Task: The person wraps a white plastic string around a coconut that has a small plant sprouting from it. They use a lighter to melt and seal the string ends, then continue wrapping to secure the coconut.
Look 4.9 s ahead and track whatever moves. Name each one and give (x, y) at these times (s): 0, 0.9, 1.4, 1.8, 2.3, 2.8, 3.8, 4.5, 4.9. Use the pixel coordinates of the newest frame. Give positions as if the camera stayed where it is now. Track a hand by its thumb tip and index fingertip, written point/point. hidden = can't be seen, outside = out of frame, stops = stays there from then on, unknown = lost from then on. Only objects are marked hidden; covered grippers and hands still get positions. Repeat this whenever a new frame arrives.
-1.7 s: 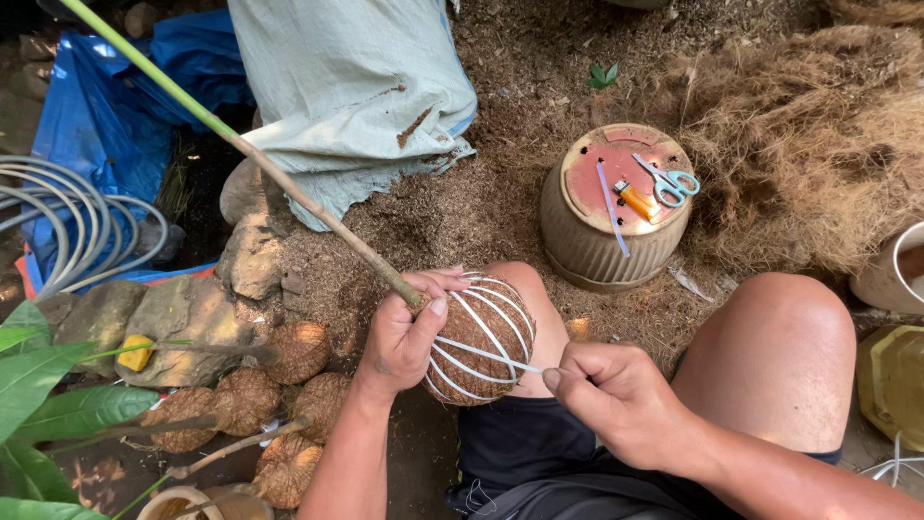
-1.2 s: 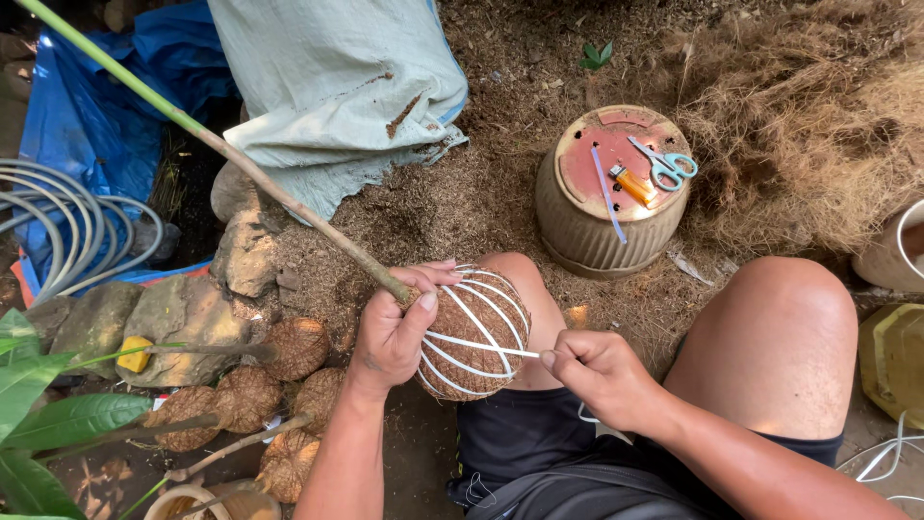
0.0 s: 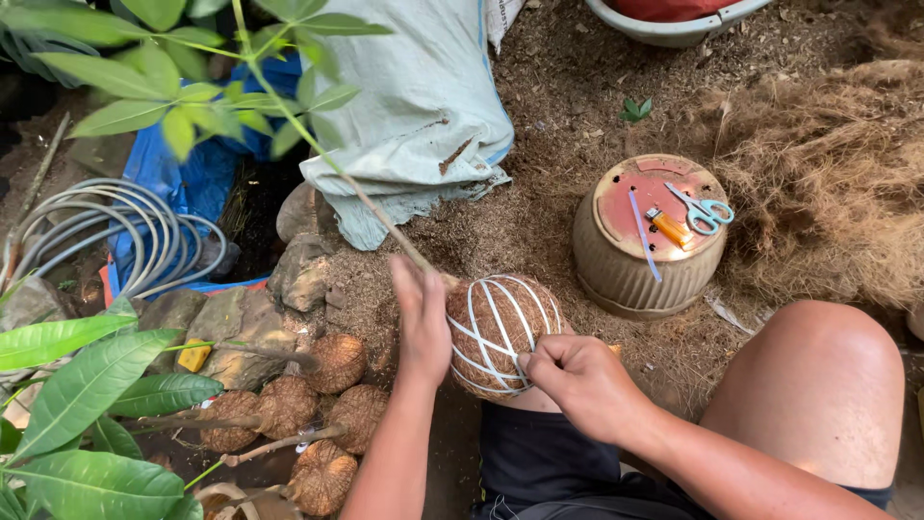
coconut fiber ball with sprouting plant: (500, 332) (495, 332) (494, 335) (494, 338) (460, 369) (460, 355) (488, 372) (498, 362) (494, 366)
white plastic string: (505, 351) (523, 370) (509, 374) (502, 377) (479, 399) (464, 361) (506, 434) (531, 402) (526, 374)
left hand: (427, 266)/(412, 241) (499, 384)/(487, 315) (499, 394)/(484, 326) (492, 396)/(470, 324) (385, 347)/(383, 311) (367, 330)/(427, 288) (499, 363)/(495, 320) (501, 364)/(501, 323) (492, 379)/(494, 339)
right hand: (523, 358)/(558, 384) (564, 381)/(584, 406) (548, 373)/(570, 394) (531, 366)/(546, 380) (522, 384)/(503, 338) (539, 382)/(526, 313) (557, 472)/(592, 469) (591, 400)/(630, 396) (561, 362)/(588, 351)

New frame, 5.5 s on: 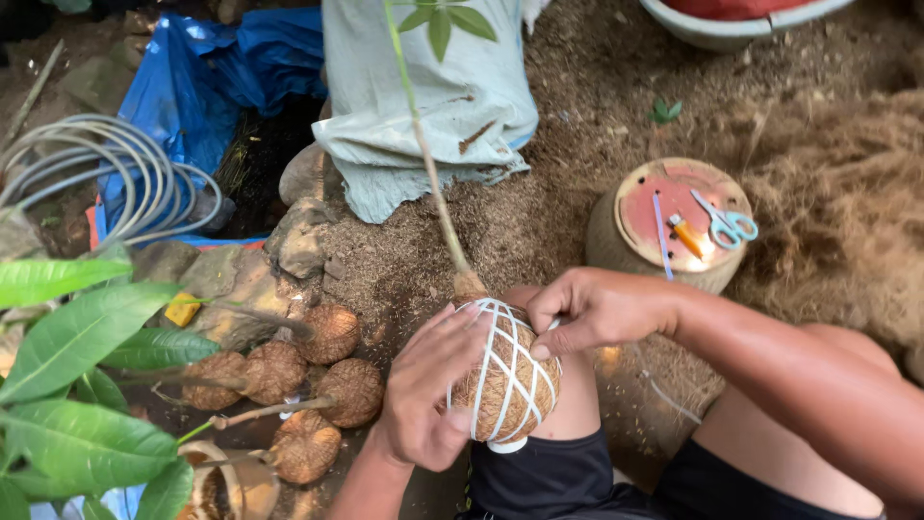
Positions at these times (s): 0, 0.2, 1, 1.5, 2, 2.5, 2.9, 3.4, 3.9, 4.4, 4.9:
coconut fiber ball with sprouting plant: (502, 371) (473, 370) (473, 342) (493, 349) (495, 353) (489, 357) (510, 352) (507, 346) (496, 346) stops
white plastic string: (520, 354) (478, 344) (474, 334) (486, 347) (511, 333) (497, 342) (506, 333) (500, 330) (488, 335) (466, 347) (476, 345)
left hand: (461, 406)/(483, 329) (365, 314)/(424, 305) (383, 297)/(412, 252) (531, 393)/(456, 305) (521, 418)/(457, 321) (489, 424)/(438, 320) (431, 346)/(465, 295) (480, 343)/(480, 291) (471, 345)/(467, 328) (458, 351)/(461, 351) (456, 361)/(459, 363)
right hand: (537, 359)/(562, 353) (513, 357)/(540, 354) (481, 373)/(513, 378) (509, 377)/(524, 374) (546, 332)/(575, 333) (520, 322)/(550, 327) (531, 322)/(561, 338) (527, 319)/(548, 332) (517, 330)/(533, 342) (469, 459)/(491, 450) (667, 206)/(674, 208)

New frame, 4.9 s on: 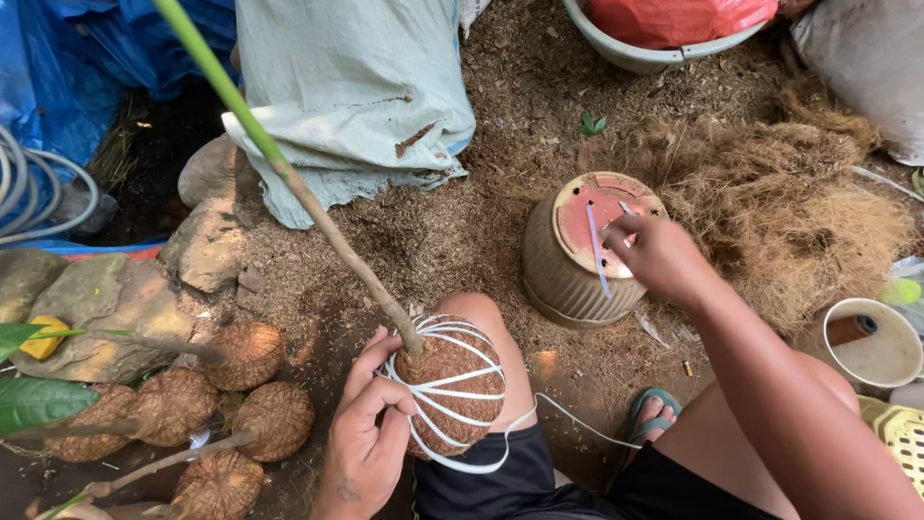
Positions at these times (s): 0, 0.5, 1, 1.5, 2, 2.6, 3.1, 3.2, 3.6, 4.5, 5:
orange lighter: (610, 244) (612, 232) (610, 333) (596, 327) (595, 323) stops
left hand: (404, 410)/(408, 413) (413, 400)/(421, 408) (409, 391)/(413, 398) (408, 389)/(417, 394) (406, 390)/(416, 393) (403, 391)/(415, 392) (402, 392)/(414, 393) (402, 391)/(414, 394) (402, 394)/(414, 395) stops
right hand: (606, 238)/(610, 239) (605, 241)/(623, 228) (615, 316)/(626, 308) (614, 304)/(593, 322) (612, 305)/(594, 318) (606, 306)/(588, 313) stops

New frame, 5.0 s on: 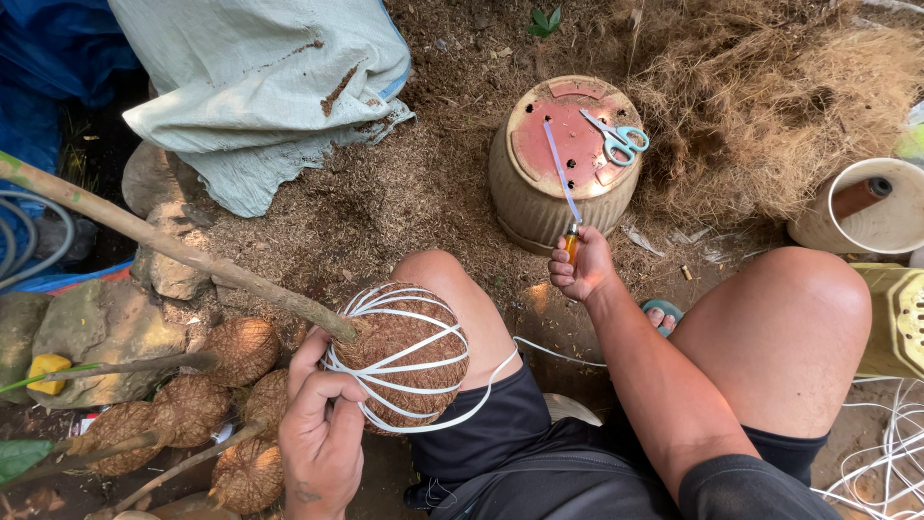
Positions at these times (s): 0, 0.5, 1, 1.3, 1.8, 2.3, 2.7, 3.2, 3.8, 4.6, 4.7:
coconut fiber ball with sprouting plant: (403, 357) (402, 357) (402, 357) (402, 357) (401, 357) (401, 357) (399, 354) (406, 365) (409, 357) (404, 371) (405, 375)
white plastic string: (381, 370) (380, 370) (380, 370) (380, 370) (380, 370) (379, 370) (377, 368) (383, 380) (390, 372) (397, 383) (396, 383)
orange lighter: (570, 244) (571, 243) (572, 244) (572, 243) (572, 243) (571, 244) (579, 244) (586, 157) stops
translucent glue stick: (560, 170) (560, 170) (560, 170) (560, 170) (560, 170) (560, 170) (560, 170) (560, 170) (560, 170) (480, 382) (473, 392)
left hand: (351, 393)/(361, 393) (354, 393)/(361, 394) (353, 393)/(360, 393) (351, 394)/(359, 393) (351, 393)/(360, 393) (351, 393)/(359, 394) (349, 391)/(357, 393) (363, 399)/(368, 405) (372, 390)/(372, 402) (386, 400)/(388, 406) (385, 400)/(388, 405)
right hand: (579, 228)/(566, 243) (578, 228)/(565, 243) (579, 228)/(567, 243) (580, 229)/(568, 243) (580, 228)/(568, 242) (579, 228)/(567, 242) (598, 223)/(576, 241) (600, 156)/(604, 149) (569, 197)/(584, 184) (415, 406)/(404, 396) (412, 408)/(396, 398)

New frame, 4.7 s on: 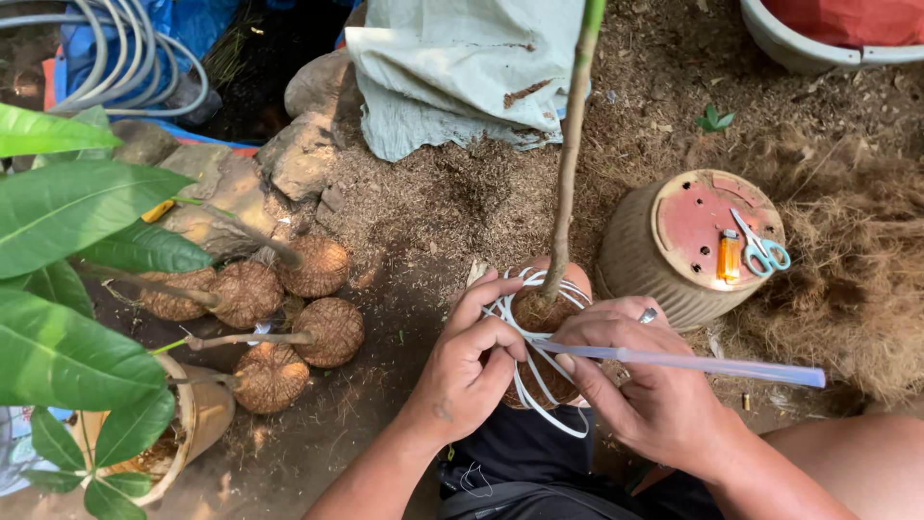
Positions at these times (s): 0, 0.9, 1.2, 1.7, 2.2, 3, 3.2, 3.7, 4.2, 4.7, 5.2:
white plastic string: (528, 339) (530, 334) (531, 335) (532, 332) (532, 332) (531, 333) (532, 333) (531, 331) (523, 323) stops
translucent glue stick: (679, 361) (667, 369) (660, 406) (673, 408) (680, 417) (667, 415) (663, 418) (631, 456) (891, 154) (706, 255) (713, 249)
left hand: (509, 350)/(515, 354) (509, 348)/(515, 352) (507, 347)/(515, 351) (507, 347)/(515, 351) (507, 346)/(513, 350) (509, 344)/(514, 350) (510, 345)/(515, 351) (507, 343)/(515, 348) (499, 333)/(504, 339) stops
right hand: (565, 359)/(565, 342) (572, 358)/(566, 336) (571, 373)/(553, 352) (590, 369)/(567, 349) (588, 369)/(564, 349) (578, 366)/(560, 342) (582, 368)/(559, 340) (599, 398)/(565, 358) (780, 233)/(780, 232) (693, 277)/(701, 301) (708, 274)/(720, 305)

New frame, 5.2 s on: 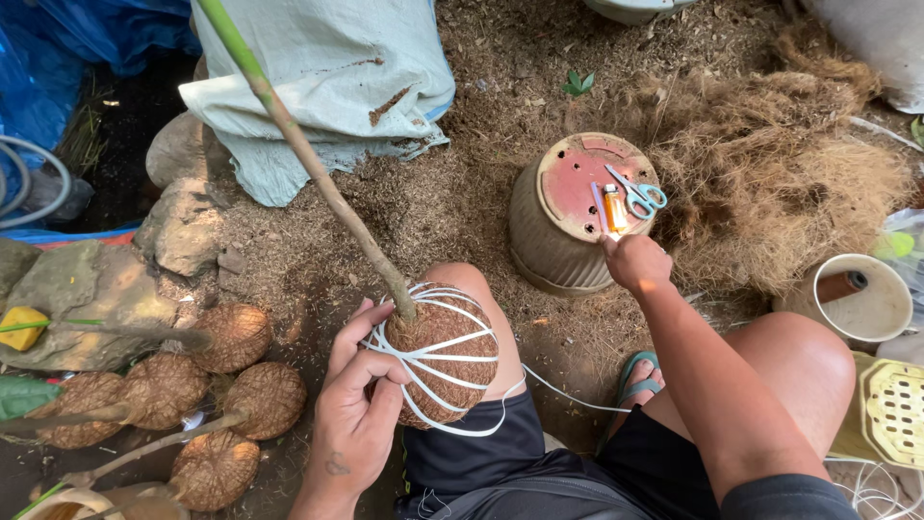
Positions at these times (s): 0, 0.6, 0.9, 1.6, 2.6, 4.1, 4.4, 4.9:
coconut fiber ball with sprouting plant: (437, 355) (444, 354) (431, 375) (443, 371) (444, 366) (435, 359) stops
white plastic string: (414, 357) (429, 365) (424, 376) (445, 371) (452, 371) (432, 338) (442, 359) (474, 383)
translucent glue stick: (599, 214) (606, 241) stops
left hand: (399, 376)/(405, 382) (411, 382)/(415, 386) (410, 390)/(396, 356) (475, 414)/(398, 329) (467, 412)/(397, 329) (355, 308)/(409, 273) (406, 307)/(399, 286) (383, 313)/(380, 287)
right hand: (602, 238)/(622, 262) (426, 453)/(444, 415) (467, 379)/(480, 394) (477, 349)/(508, 363) (489, 338)/(516, 352) (466, 341)/(484, 376) (471, 364)/(484, 395) (517, 394)/(548, 424)

